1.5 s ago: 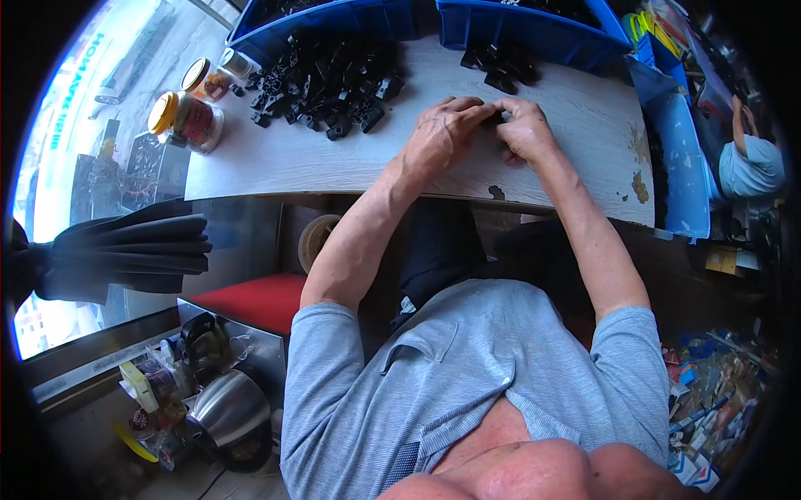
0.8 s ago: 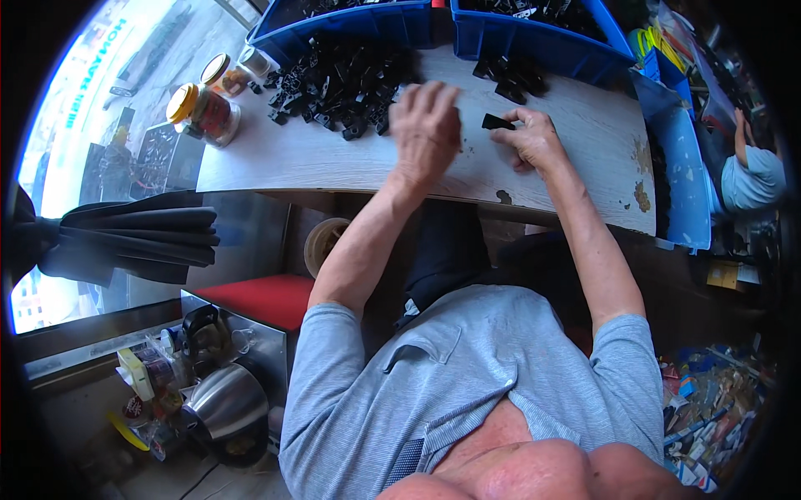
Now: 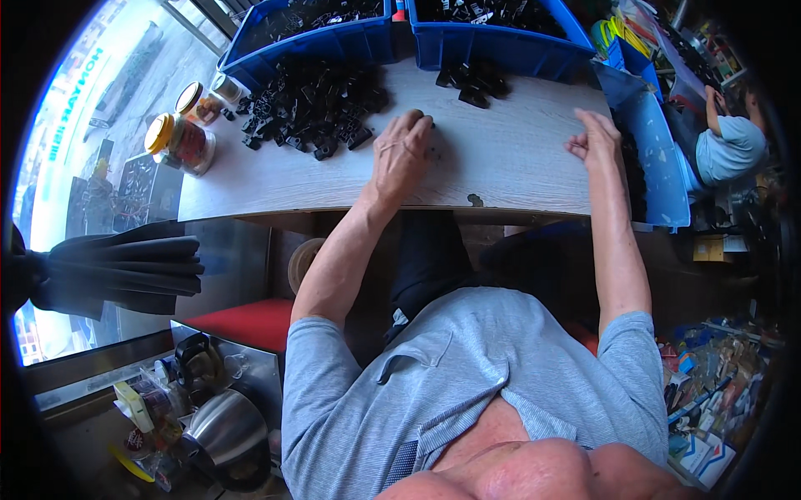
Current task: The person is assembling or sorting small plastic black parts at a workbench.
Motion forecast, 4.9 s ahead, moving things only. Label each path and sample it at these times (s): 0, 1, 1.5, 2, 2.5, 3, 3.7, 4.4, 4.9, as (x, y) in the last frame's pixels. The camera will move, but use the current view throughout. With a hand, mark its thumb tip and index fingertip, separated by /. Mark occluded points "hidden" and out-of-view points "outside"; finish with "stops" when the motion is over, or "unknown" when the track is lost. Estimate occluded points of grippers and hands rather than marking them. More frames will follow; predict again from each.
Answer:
black plastic shell: (473, 97) (482, 125) (477, 128) (465, 126) (482, 129) (499, 115) hidden hidden hidden
small black plastic insert: (431, 125) hidden hidden (448, 115) (480, 130) hidden hidden hidden hidden
black plastic shell: hidden hidden hidden hidden hidden hidden hidden (512, 88) (512, 111)
small black plastic insert: (359, 137) (359, 137) (359, 137) (359, 137) (359, 137) hidden hidden (432, 132) (422, 124)
left hand: (423, 136)/(430, 120) (462, 135)/(472, 116) (464, 122)/(465, 109) (436, 124)/(440, 108) (462, 138)/(482, 123) (373, 139)/(373, 115) (416, 149)/(430, 123) (426, 149)/(432, 134) (434, 143)/(433, 119)
right hand: (579, 111)/(585, 113) (485, 122)/(493, 133) (485, 117)/(490, 128) (475, 138)/(475, 122) (480, 139)/(477, 128) (501, 122)/(508, 118) (512, 98)/(520, 88) (514, 91)/(518, 97) (521, 110)/(523, 125)

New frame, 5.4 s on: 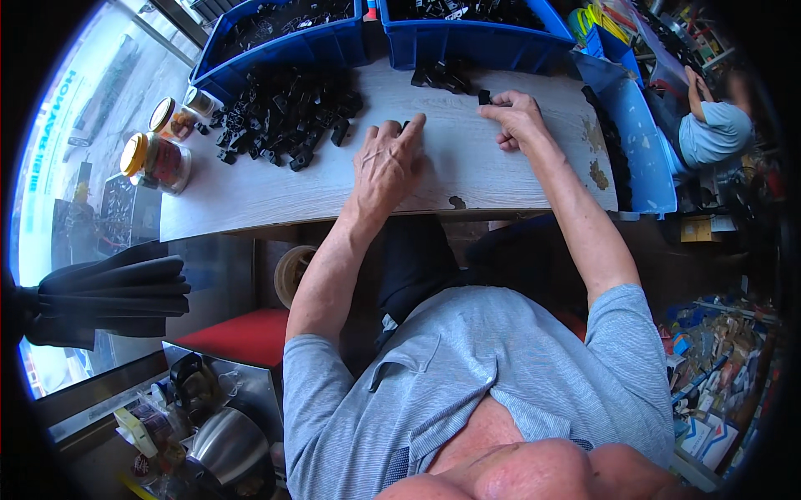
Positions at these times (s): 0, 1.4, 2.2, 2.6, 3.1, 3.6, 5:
black plastic shell: (484, 99) (485, 125) (528, 94) hidden hidden hidden hidden
small black plastic insert: (405, 126) (477, 126) hidden hidden hidden hidden hidden
black plastic shell: hidden hidden hidden hidden (458, 89) (473, 112) (479, 122)
small black plastic insert: (340, 131) (340, 131) (357, 125) (365, 123) (381, 125) (398, 128) (470, 123)
left hand: (412, 155)/(418, 124) (463, 134)/(478, 118) (345, 141)/(345, 124) (360, 126)/(364, 115) (374, 138)/(377, 118) (394, 140)/(394, 121) (458, 132)/(473, 109)
right hand: (478, 106)/(492, 102) (479, 136)/(473, 122) (525, 103)/(528, 100) (540, 94)/(546, 93) (461, 90)/(470, 83) (483, 111)/(488, 115) (479, 129)/(479, 119)

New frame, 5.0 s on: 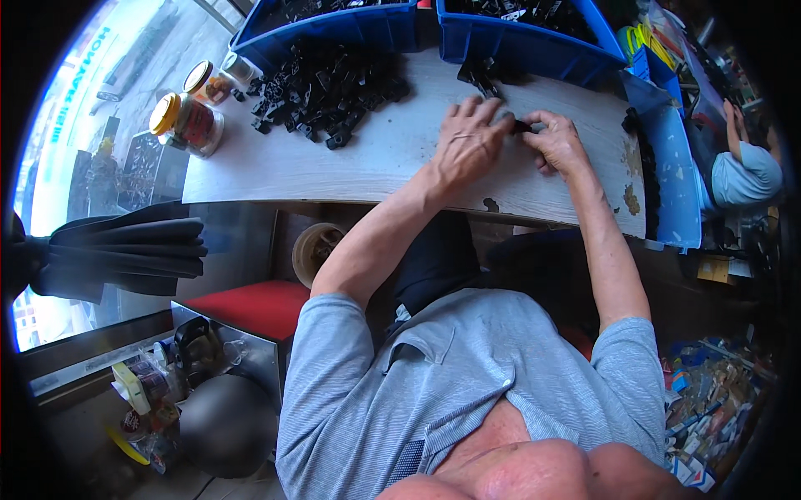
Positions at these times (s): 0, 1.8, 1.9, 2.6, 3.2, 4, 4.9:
black plastic shell: hidden (509, 80) (509, 80) (515, 106) (509, 120) (517, 119) (510, 112)
small black plastic insert: hidden (444, 126) (443, 126) (438, 116) (501, 120) (512, 119) hidden
small black plastic insert: hidden hidden hidden (338, 141) (338, 141) (338, 141) (385, 137)
left hand: (500, 133)/(517, 113) (432, 140)/(443, 118) (432, 139)/(443, 118) (429, 127)/(431, 109) (485, 121)/(498, 106) (489, 124)/(512, 109) (338, 142)/(329, 132)
right hand: (521, 134)/(522, 123) (517, 82)/(523, 81) (517, 83)/(523, 82) (525, 110)/(534, 102) (512, 128)/(507, 114) (514, 128)/(508, 113) (508, 122)/(516, 113)

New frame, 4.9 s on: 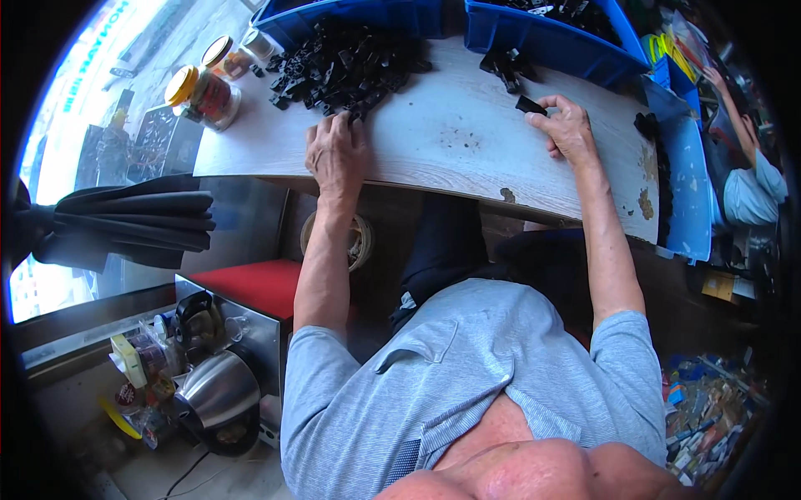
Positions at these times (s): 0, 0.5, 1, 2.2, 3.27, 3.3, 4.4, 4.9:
black plastic shell: (531, 106) (563, 99) hidden hidden hidden hidden hidden hidden
black plastic shell: (511, 81) (511, 81) (511, 81) (527, 116) (529, 111) (530, 110) hidden hidden
small black plastic insert: (404, 120) (432, 121) (477, 113) (508, 112) hidden hidden hidden hidden
black plastic shell: hidden hidden hidden (510, 83) (510, 83) (510, 83) (510, 83) (496, 100)
left hand: (356, 122)/(347, 112) (423, 132)/(422, 128) (464, 126)/(468, 112) (497, 117)/(504, 100) (395, 108)/(394, 83) (393, 109)/(394, 84) (452, 122)/(458, 102) (466, 105)/(465, 88)
right hand: (528, 115)/(536, 108) (564, 106)/(569, 107) (577, 97)/(582, 100) (529, 124)/(530, 106) (528, 120)/(537, 112) (528, 120)/(537, 111) (532, 83)/(539, 88) (501, 104)/(510, 112)

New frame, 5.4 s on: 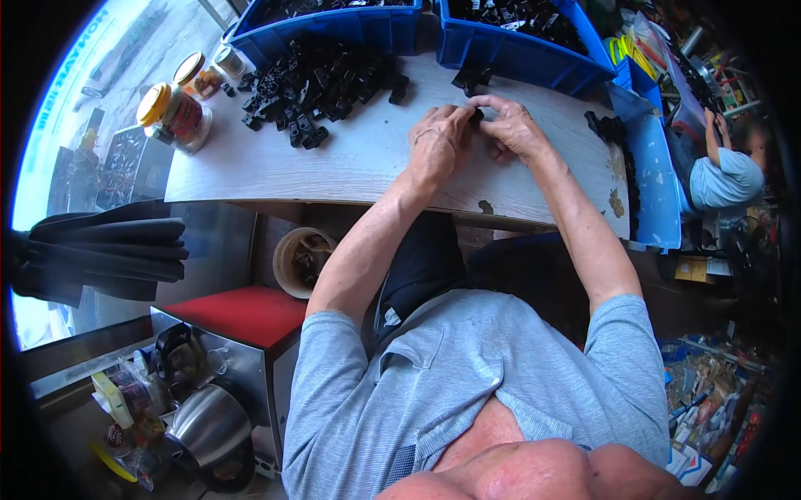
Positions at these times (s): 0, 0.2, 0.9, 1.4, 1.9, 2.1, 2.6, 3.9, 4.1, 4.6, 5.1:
black plastic shell: (479, 116) (476, 117) (474, 123) (471, 123) (560, 104) hidden hidden hidden hidden hidden hidden
black plastic shell: hidden hidden (484, 77) (484, 77) (484, 77) (484, 77) (486, 75) (481, 120) (486, 130) (484, 135) (473, 131)
small black plastic insert: (398, 90) (398, 90) (398, 90) (398, 90) (427, 111) (431, 116) (450, 118) (457, 116) (480, 132) (477, 137) hidden
left hand: (463, 126)/(473, 109) (461, 128)/(474, 110) (459, 127)/(473, 115) (452, 127)/(454, 104) (413, 133)/(418, 114) (419, 140)/(429, 117) (433, 133)/(442, 115) (444, 123)/(451, 106) (464, 129)/(479, 117) (460, 138)/(481, 125) (439, 137)/(446, 114)
right hand: (478, 128)/(471, 107) (475, 128)/(473, 110) (473, 132)/(472, 119) (472, 131)/(475, 121) (558, 110)/(562, 112) (571, 104)/(575, 109) (486, 64)/(490, 71) (482, 132)/(492, 131) (481, 143)/(483, 135) stops

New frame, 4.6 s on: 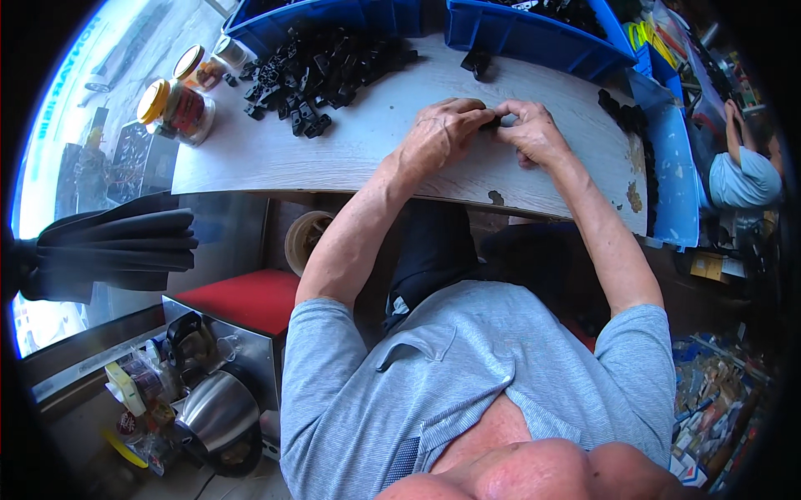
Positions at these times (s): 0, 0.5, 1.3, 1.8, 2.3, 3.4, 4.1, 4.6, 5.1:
black plastic shell: (494, 121) (483, 117) (562, 95) hidden hidden hidden hidden hidden hidden
black plastic shell: (481, 62) (481, 62) (481, 62) (481, 62) (484, 67) (499, 105) (481, 101) (496, 97) (580, 88)
small black plastic insert: (318, 126) (318, 126) (415, 113) (432, 121) (438, 118) (493, 107) hidden hidden hidden
small black plastic insert: hidden hidden (298, 124) (298, 124) (298, 124) (298, 124) (320, 117) (337, 113) (393, 129)
left hand: (470, 124)/(492, 110) (447, 123)/(454, 99) (420, 128)/(420, 117) (420, 134)/(422, 115) (427, 130)/(434, 110) (477, 111)/(498, 98) (328, 110)/(317, 99) (340, 116)/(329, 114) (383, 144)/(386, 127)
right hand: (496, 133)/(493, 122) (491, 130)/(496, 120) (560, 102)/(563, 104) (517, 79)/(523, 83) (481, 72)/(485, 76) (492, 115)/(487, 101) (484, 111)/(490, 98) (495, 106)/(502, 98) (577, 95)/(581, 96)

